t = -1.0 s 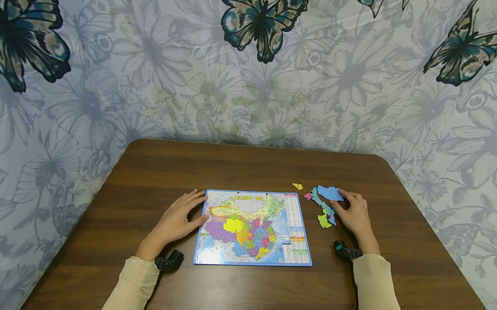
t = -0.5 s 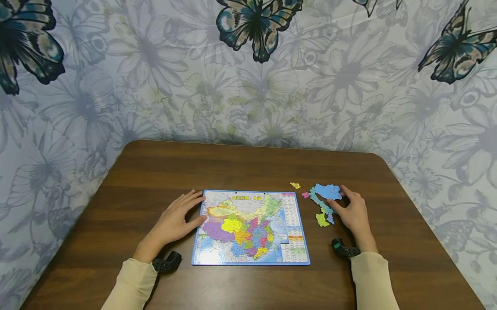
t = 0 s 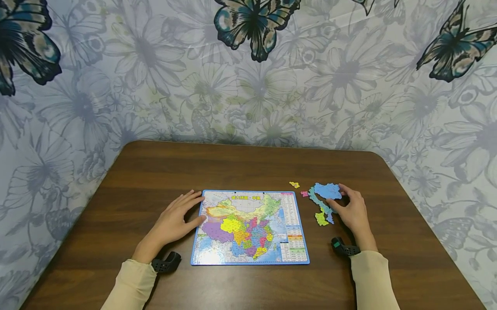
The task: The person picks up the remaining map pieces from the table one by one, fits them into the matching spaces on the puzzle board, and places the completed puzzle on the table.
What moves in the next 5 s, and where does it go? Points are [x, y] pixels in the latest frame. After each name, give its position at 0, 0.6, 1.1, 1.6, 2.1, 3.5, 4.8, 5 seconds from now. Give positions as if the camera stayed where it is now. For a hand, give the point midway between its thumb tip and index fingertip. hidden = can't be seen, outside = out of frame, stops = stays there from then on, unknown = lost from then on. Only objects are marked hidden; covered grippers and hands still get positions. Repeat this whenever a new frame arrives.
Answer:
large light blue map piece: [328, 191] [325, 192] [325, 191] [327, 189] [326, 188] [312, 180] [301, 174] [299, 174]
right hand: [335, 194] [334, 194] [335, 194] [336, 193] [336, 192] [321, 185] [312, 180] [309, 180]

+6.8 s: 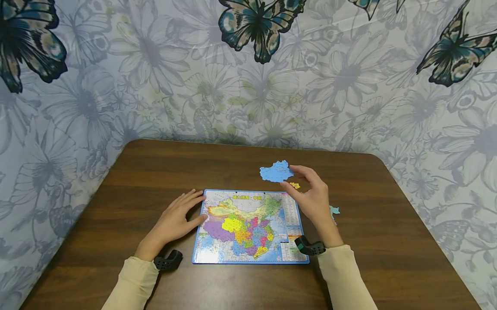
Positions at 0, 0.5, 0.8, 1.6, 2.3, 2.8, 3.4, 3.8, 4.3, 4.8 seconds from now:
large light blue map piece: [276, 172] [266, 174] [260, 177] [246, 181] [236, 186] [232, 189] [226, 194] [221, 200] [219, 205] [219, 205]
right hand: [287, 177] [276, 179] [270, 181] [255, 185] [245, 189] [239, 192] [233, 196] [227, 201] [224, 207] [225, 208]

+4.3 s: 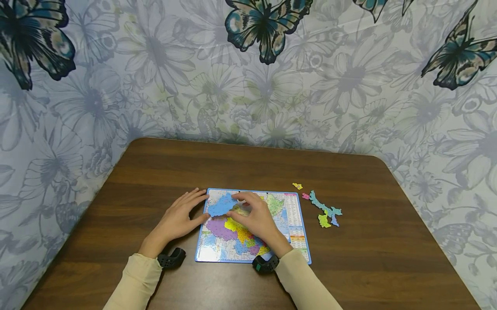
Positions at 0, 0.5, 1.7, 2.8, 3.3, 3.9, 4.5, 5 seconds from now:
right hand: [228, 207] [229, 208] [229, 212] [220, 216] [217, 219] [218, 219] [223, 216] [237, 204]

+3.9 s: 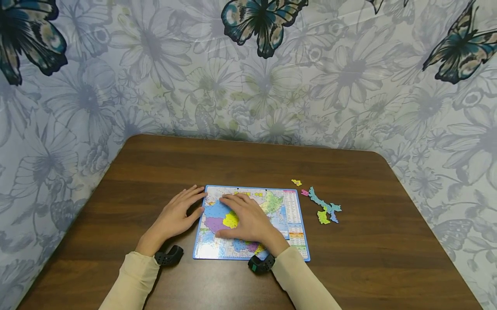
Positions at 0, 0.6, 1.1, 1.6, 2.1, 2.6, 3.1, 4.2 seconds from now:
right hand: [216, 216] [221, 213] [235, 201] [243, 200] [251, 197] [262, 192] [275, 189] [299, 181]

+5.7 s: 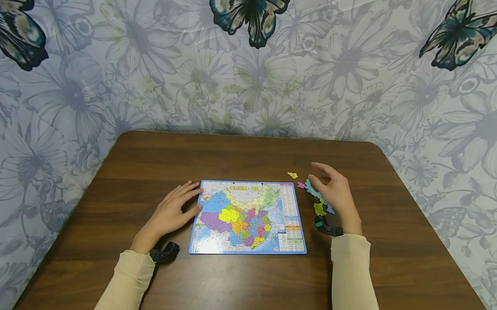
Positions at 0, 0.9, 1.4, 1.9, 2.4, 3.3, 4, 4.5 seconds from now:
long teal map piece: [315, 193] [315, 193] [315, 193] [315, 193] [315, 193] [310, 190] [306, 187] [306, 188]
right hand: [312, 171] [320, 178] [322, 186] [324, 188] [328, 190] [317, 190] [311, 191] [310, 194]

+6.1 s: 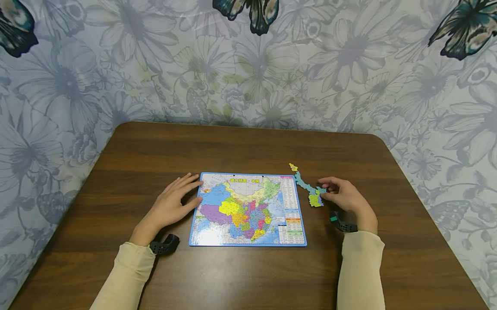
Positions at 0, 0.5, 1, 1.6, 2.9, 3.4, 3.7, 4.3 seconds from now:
long teal map piece: [308, 187] [308, 184] [310, 181] [311, 181] [309, 180] [310, 178] [314, 176] [310, 183]
lime green map piece: [315, 200] [312, 197] [311, 197] [311, 198] [306, 195] [303, 193] stops
small blue map piece: [321, 201] [318, 200] [317, 199] [316, 200] hidden [311, 192] [314, 191] [322, 197]

